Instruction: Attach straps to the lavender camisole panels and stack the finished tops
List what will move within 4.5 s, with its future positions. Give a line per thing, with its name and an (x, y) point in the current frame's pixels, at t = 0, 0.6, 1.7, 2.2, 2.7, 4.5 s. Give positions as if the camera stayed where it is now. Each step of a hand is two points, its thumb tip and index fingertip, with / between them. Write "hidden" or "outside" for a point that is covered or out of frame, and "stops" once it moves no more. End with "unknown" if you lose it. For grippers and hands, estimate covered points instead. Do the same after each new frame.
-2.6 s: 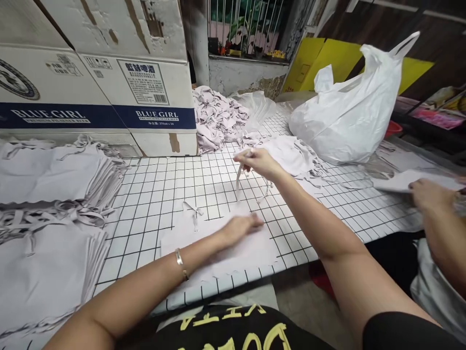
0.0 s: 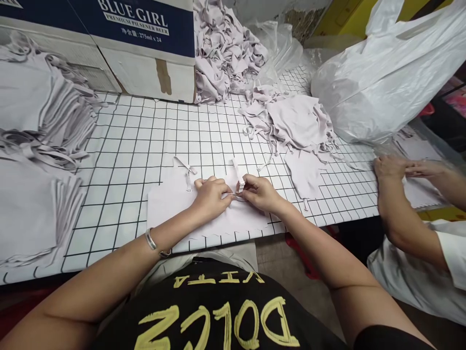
lavender camisole top: (295, 121) (295, 121) (295, 121) (295, 121) hidden (317, 114)
left hand: (235, 196)/(232, 200) (234, 195)/(230, 200) (223, 194)/(216, 186) (114, 220)/(97, 225) unknown
right hand: (239, 193)/(241, 192) (240, 192)/(242, 191) (242, 178)/(254, 168) (256, 188)/(261, 189) outside (294, 81)/(295, 87)

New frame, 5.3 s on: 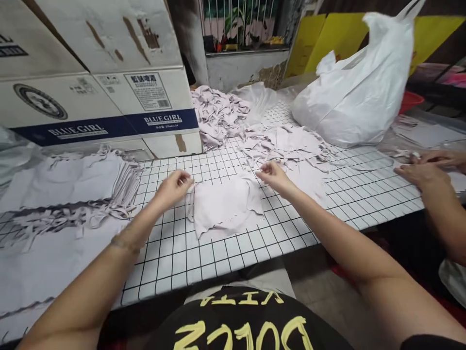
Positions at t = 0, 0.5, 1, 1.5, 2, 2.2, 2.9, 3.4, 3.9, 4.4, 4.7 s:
lavender camisole top: (224, 204) (205, 204) (183, 163) (196, 123) (232, 225) (220, 236) (229, 230) (214, 235) (212, 235) (223, 241) (222, 241)
left hand: (199, 186)/(195, 182) (187, 187)/(196, 182) (195, 184)/(192, 174) (153, 101)/(151, 102) (178, 256)/(189, 265) (197, 210)/(192, 213) (198, 171)/(196, 167) (203, 180)/(211, 176) (199, 189)/(205, 186) (215, 227)/(213, 229) (216, 227)/(213, 230)
right hand: (255, 173)/(261, 170) (203, 183)/(204, 185) (201, 105)/(195, 96) (258, 111)/(264, 104) (292, 237)/(296, 239) (238, 252)/(229, 225) (218, 264)/(209, 235) (219, 196)/(213, 197) (209, 198)/(215, 197) (217, 217)/(222, 216) (217, 220)/(221, 219)

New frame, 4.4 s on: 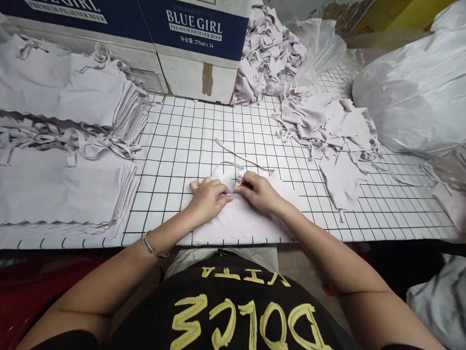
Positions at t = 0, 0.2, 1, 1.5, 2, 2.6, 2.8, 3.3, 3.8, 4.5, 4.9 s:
lavender camisole top: (244, 218) (243, 217) (242, 218) (241, 218) (240, 219) (240, 219) (240, 215) (236, 208) (238, 223) (239, 224) (258, 231)
left hand: (232, 198)/(228, 198) (232, 198)/(228, 199) (232, 198)/(227, 201) (231, 198)/(226, 202) (232, 199)/(225, 202) (230, 198)/(224, 199) (219, 240)/(228, 213) (280, 256)/(293, 229) (275, 177)/(256, 192) (288, 113)/(293, 104) (323, 149)/(348, 140)
right hand: (237, 188)/(242, 189) (236, 191)/(241, 192) (236, 193)/(240, 194) (237, 194)/(241, 196) (236, 194)/(239, 196) (228, 192)/(233, 194) (242, 172)/(244, 170) (259, 167)/(267, 165) (263, 203)/(261, 197) (254, 236)/(246, 206) (316, 160)/(299, 169)

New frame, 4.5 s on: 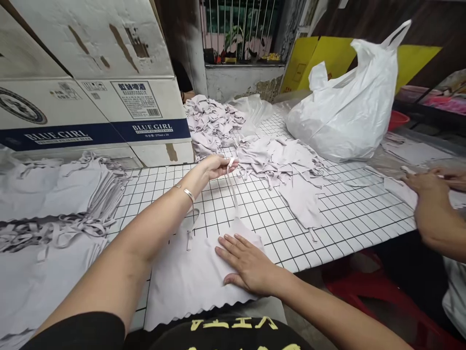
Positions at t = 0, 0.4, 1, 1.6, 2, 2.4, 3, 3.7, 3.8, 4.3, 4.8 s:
lavender camisole top: (208, 275) (217, 285) (213, 279) (208, 272) (207, 273) (207, 277) (207, 278) (204, 281) (204, 282) (191, 275) outside
left hand: (230, 163)/(233, 156) (247, 189)/(258, 179) (245, 208)/(251, 214) (242, 216)/(249, 222) (232, 255)/(225, 252) (236, 253)/(234, 256) (235, 251)/(232, 257) (235, 254)/(229, 261) (235, 251)/(229, 259) (161, 287)/(148, 299) outside
right hand: (225, 285)/(215, 252) (252, 195)/(243, 206) (256, 223)/(253, 209) (258, 241)/(255, 232) (243, 231)/(247, 227) (238, 243)/(241, 244) (238, 244)/(241, 246) (237, 248)/(239, 251) (233, 246)/(235, 250) (263, 265)/(274, 270) (132, 177)/(131, 174)

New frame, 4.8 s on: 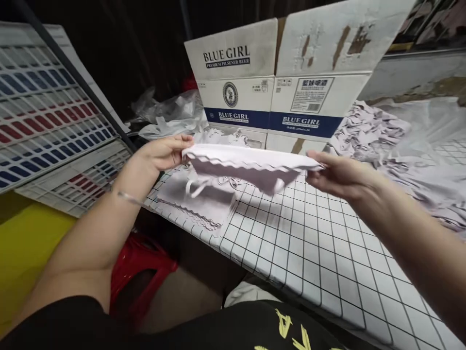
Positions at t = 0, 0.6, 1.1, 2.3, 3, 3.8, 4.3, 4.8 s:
lavender camisole top: (248, 165) (200, 194) hidden (199, 195) stops
lavender camisole top: hidden hidden outside (365, 184) (396, 219) outside (410, 153) (347, 249)
left hand: (194, 149)/(193, 143) (180, 177)/(179, 175) (322, 177)/(319, 174) (389, 165)/(385, 155) (357, 201)/(369, 202) outside (372, 92)/(363, 93) (449, 327)/(454, 340)
right hand: (310, 159)/(314, 157) (220, 210)/(221, 209) outside outside outside unknown

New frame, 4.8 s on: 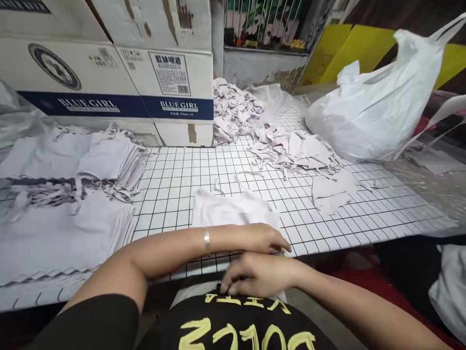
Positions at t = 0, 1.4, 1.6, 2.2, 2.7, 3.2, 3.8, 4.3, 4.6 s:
lavender camisole top: (234, 214) (226, 229) (226, 234) (227, 226) (230, 225) (230, 225) (228, 227) stops
left hand: (283, 234)/(285, 240) (209, 183)/(220, 185) (208, 180)/(219, 179) (203, 174)/(212, 172) (210, 211)/(210, 211) (220, 216)/(217, 215) (220, 212)/(219, 217) (220, 213)/(219, 217) (218, 215)/(211, 219)
right hand: (227, 294)/(220, 298) (227, 189)/(227, 189) (216, 201)/(211, 202) (225, 227)/(223, 228) (227, 189)/(228, 185) (226, 195)/(229, 195) (224, 207)/(228, 210) (224, 210)/(228, 212) (218, 202)/(223, 205)

